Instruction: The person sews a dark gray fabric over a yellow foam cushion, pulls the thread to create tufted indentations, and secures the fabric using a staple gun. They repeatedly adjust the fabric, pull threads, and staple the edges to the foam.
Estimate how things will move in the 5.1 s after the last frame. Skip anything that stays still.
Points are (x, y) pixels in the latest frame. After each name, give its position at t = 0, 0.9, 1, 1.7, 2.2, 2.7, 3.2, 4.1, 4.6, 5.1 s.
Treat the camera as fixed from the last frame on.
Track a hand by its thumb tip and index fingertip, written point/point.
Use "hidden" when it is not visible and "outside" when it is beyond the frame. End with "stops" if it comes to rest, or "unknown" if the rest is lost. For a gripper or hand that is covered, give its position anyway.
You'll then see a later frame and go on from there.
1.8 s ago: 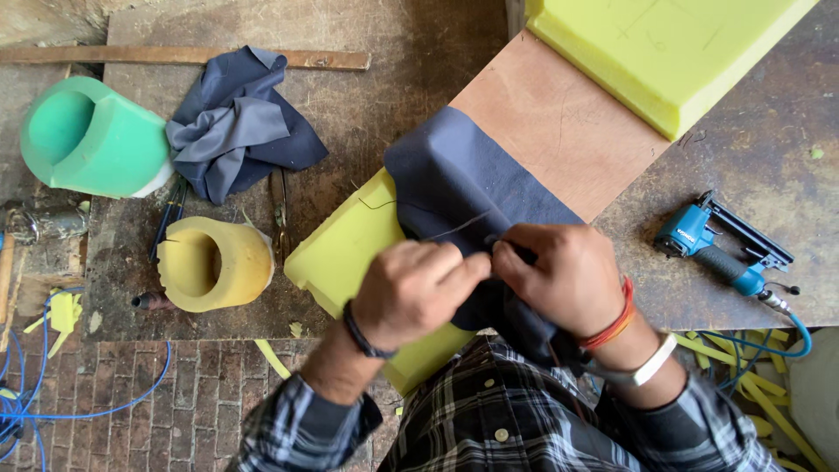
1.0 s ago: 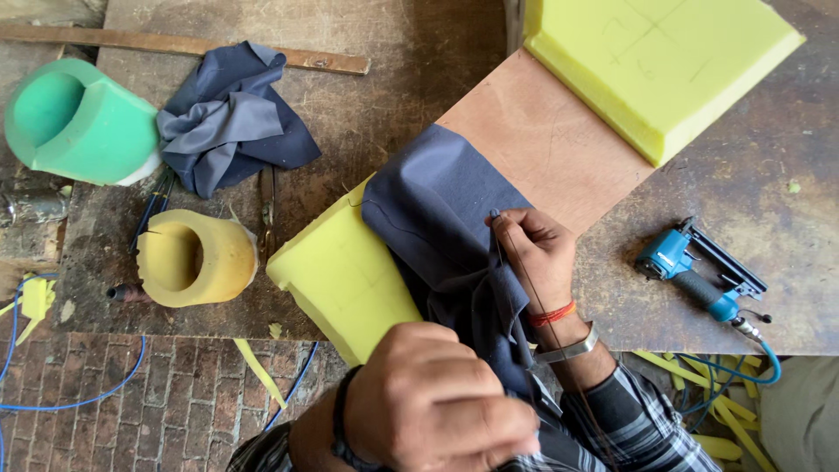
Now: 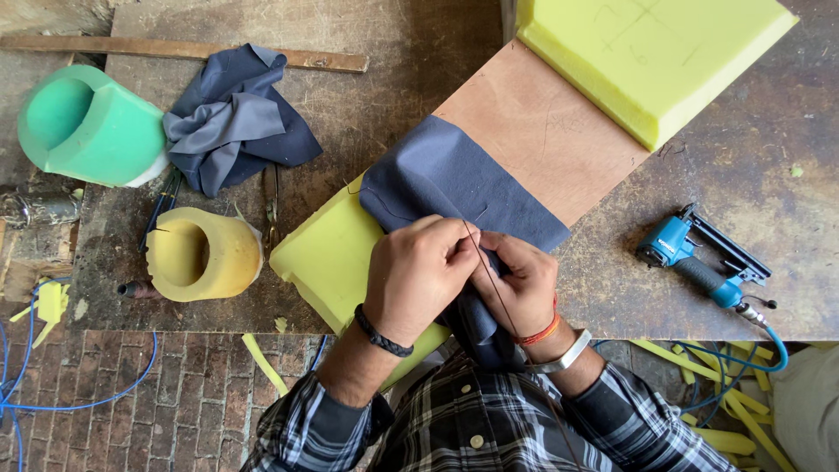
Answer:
dark gray tufted fabric: (465, 220) (461, 245) (462, 246) (462, 239) (480, 225) (480, 225) (480, 225) (480, 225) (480, 225) (471, 213)
dark thread: (482, 260) (501, 259) (500, 246) (484, 245) (470, 244) (507, 195) (505, 189) (509, 196) (523, 183) (517, 154)
left hand: (468, 239)/(464, 237) (409, 254)/(409, 233) (372, 261)/(390, 229) (429, 156)/(436, 182) (403, 138)/(408, 165) (410, 207)/(437, 240) (452, 221)/(458, 250) (490, 217)/(503, 208) (465, 211)/(464, 247) (533, 271)/(504, 218)
right hand: (471, 251)/(477, 236) (495, 233)/(487, 237) (498, 231)/(487, 236) (452, 232)/(465, 219) (541, 284)/(525, 300) (616, 114)/(614, 125) (595, 66)/(583, 93) (596, 165)/(579, 203) (598, 95)/(592, 98) (577, 88)/(576, 102)

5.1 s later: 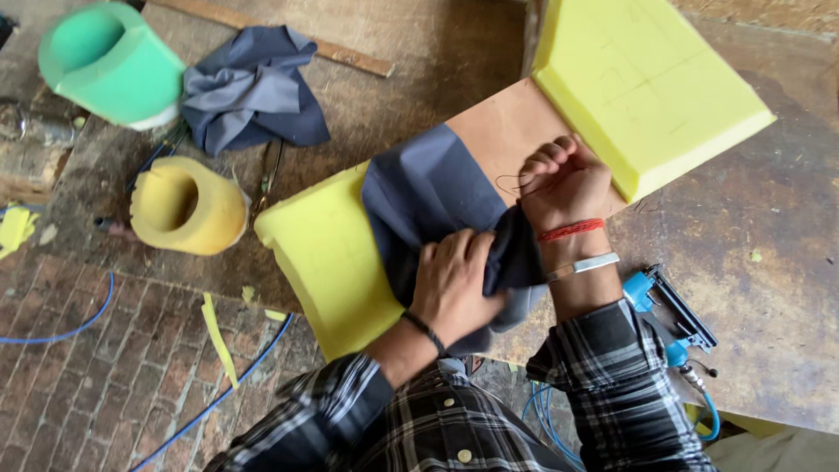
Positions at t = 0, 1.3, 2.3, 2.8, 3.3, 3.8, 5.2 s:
dark gray tufted fabric: (459, 226) outside (340, 290) (311, 279) (260, 302) (205, 329) (350, 302)
left hand: (503, 294)/(487, 239) outside/(75, 460) (315, 170)/(299, 141) (256, 232)/(258, 233) (274, 183)/(291, 163) (172, 215)/(186, 219) (338, 341)/(367, 297)
right hand: (576, 141)/(571, 153) outside (454, 288)/(469, 276) (394, 335)/(406, 312) (322, 367)/(365, 347) (311, 420)/(317, 382) (416, 364)/(435, 349)

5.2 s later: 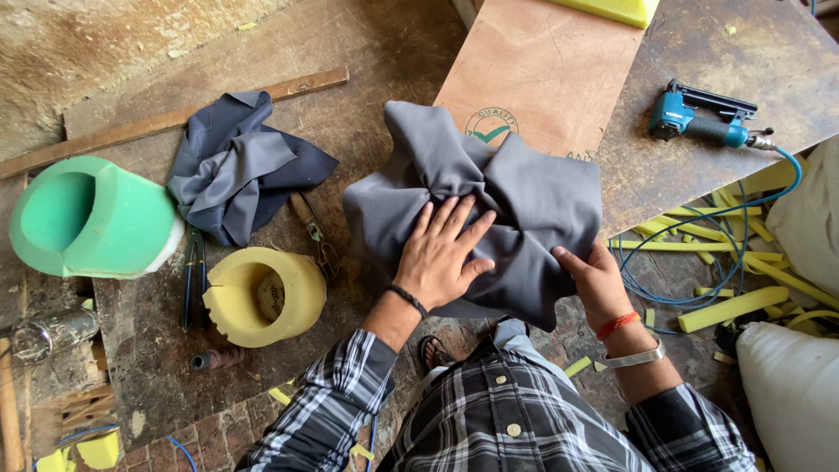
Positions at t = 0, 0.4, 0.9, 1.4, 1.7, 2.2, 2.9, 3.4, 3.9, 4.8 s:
dark gray tufted fabric: (485, 220) (485, 220) (541, 247) (545, 231) (543, 239) (539, 263) (529, 255) (530, 274) (533, 275) (539, 273)
dark thread: hidden hidden hidden hidden hidden hidden hidden hidden (548, 232) (562, 200)
left hand: (495, 263)/(490, 212) (404, 180)/(393, 156) (460, 246)/(444, 238) (442, 145)/(431, 138) (413, 210)/(438, 226) (405, 281)/(395, 274) (503, 192)/(491, 182) (533, 203)/(551, 188) (541, 240)/(538, 247) (544, 149)/(541, 164)
right hand: (559, 248)/(559, 231) (557, 244)/(561, 235) (631, 250)/(624, 246) (666, 203)/(678, 199) (676, 245)/(653, 248) (647, 301)/(661, 290) (555, 227)/(567, 201) (567, 262)/(565, 245) (568, 267)/(571, 254) (572, 267)/(569, 247)

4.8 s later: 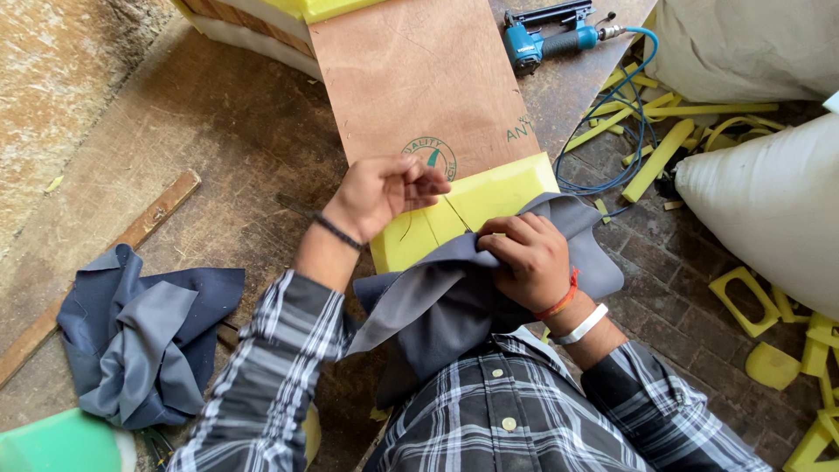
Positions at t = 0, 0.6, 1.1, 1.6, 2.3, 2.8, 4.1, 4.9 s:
dark gray tufted fabric: (472, 286) (467, 290) (464, 291) (465, 284) (478, 298) (473, 296) (486, 284) (474, 248)
blue pneumatic staple gun: (548, 35) (548, 35) (548, 35) (548, 35) (548, 35) (548, 35) (548, 35) (525, 21)
dark thread: (452, 210) (460, 211) (467, 197) (466, 187) (439, 175) stops
left hand: (409, 160)/(414, 178) (453, 136)/(458, 160) (452, 118)/(456, 135) (452, 106)/(451, 116) (431, 301)/(453, 280) (471, 230)/(473, 223) (468, 253)/(471, 226) (435, 239)/(428, 213)
right hand: (497, 261)/(485, 247) (460, 250)/(485, 231) (471, 242)/(485, 237) (471, 232)/(479, 228) (477, 259)/(486, 251) (472, 239)/(485, 240) (472, 240)/(474, 235) (502, 70)/(503, 13)

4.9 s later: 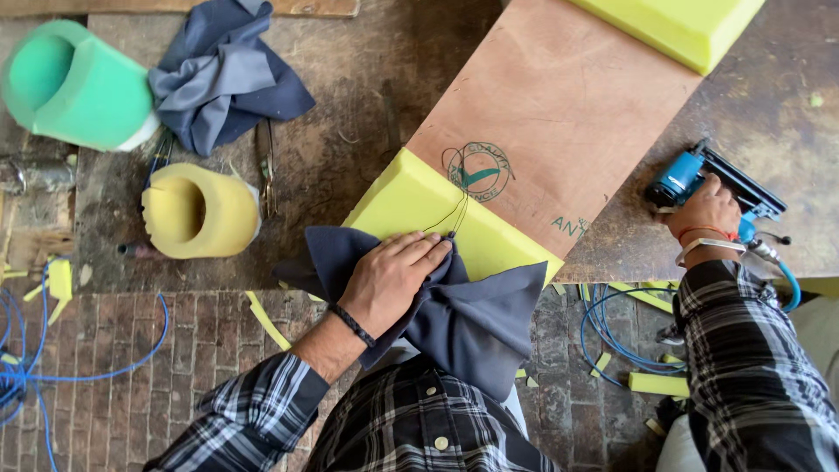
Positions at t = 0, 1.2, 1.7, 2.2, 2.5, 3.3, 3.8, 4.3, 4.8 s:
dark gray tufted fabric: (439, 302) (377, 332) (371, 311) stops
blue pneumatic staple gun: (714, 194) (464, 362) (457, 373) (459, 367) (458, 364) (458, 377) (462, 383) (468, 377) (474, 379)
dark thread: (459, 197) (459, 197) (439, 255) (443, 251) (445, 254) (454, 258) (454, 253) (457, 259) (463, 264)
left hand: (423, 265)/(443, 242) (425, 298)/(451, 289) (484, 270)/(477, 266) (485, 253)/(481, 258) (490, 260)/(485, 262) (498, 263)/(497, 264) (498, 261)/(496, 259) (498, 261)/(495, 264) (498, 273)/(495, 273)
right hand: (650, 206)/(710, 166) (446, 342)/(444, 350) (435, 358)/(441, 353) (434, 351)/(451, 335) (432, 350)/(438, 347) (429, 356)/(434, 365) (429, 366)/(434, 374) (433, 351)/(446, 343) (439, 351)/(450, 349)

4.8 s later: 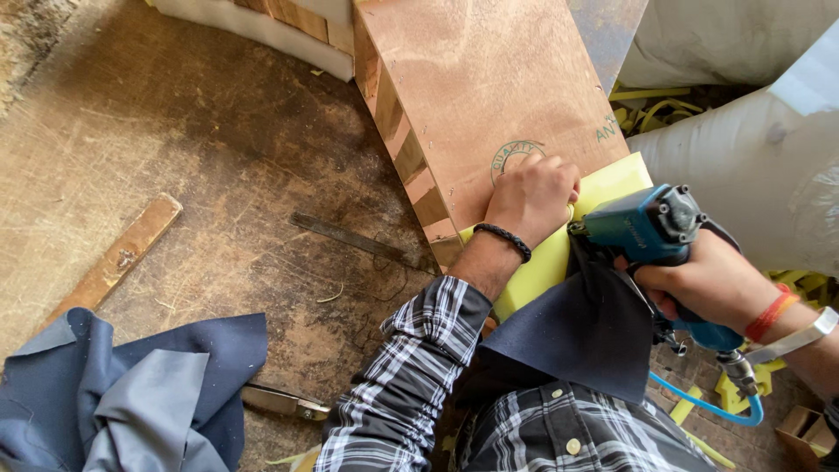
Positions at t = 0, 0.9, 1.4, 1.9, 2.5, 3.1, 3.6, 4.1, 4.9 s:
dark gray tufted fabric: (574, 328) (574, 328) (574, 328) (574, 328) (503, 261) (522, 240) (453, 257) stops
blue pneumatic staple gun: (653, 260) (639, 247) (583, 54) (486, 4) (499, 19) stops
large brass-handled scissors: (296, 405) (296, 405) (296, 405) (296, 405) (273, 415) (371, 397) (662, 214) (628, 158) (607, 149)
dark thread: (572, 210) (568, 207) (565, 206) (570, 303) (618, 325) (618, 325) hidden hidden hidden
left hand: (570, 190)/(570, 193) (567, 187)/(562, 189) (502, 200)/(497, 198) (395, 330)/(399, 315) (293, 390)/(258, 418) (386, 372)/(353, 356) (696, 224)/(640, 199) (470, 223)/(461, 222) (496, 183)/(493, 180)
right hand: (636, 274)/(632, 264) (621, 267)/(627, 270) (627, 98)/(616, 49) (482, 142)/(464, 122) (528, 350)/(488, 336) (570, 323)/(552, 315) (675, 297)/(630, 291) (656, 188)/(675, 153) (633, 163)/(643, 133)

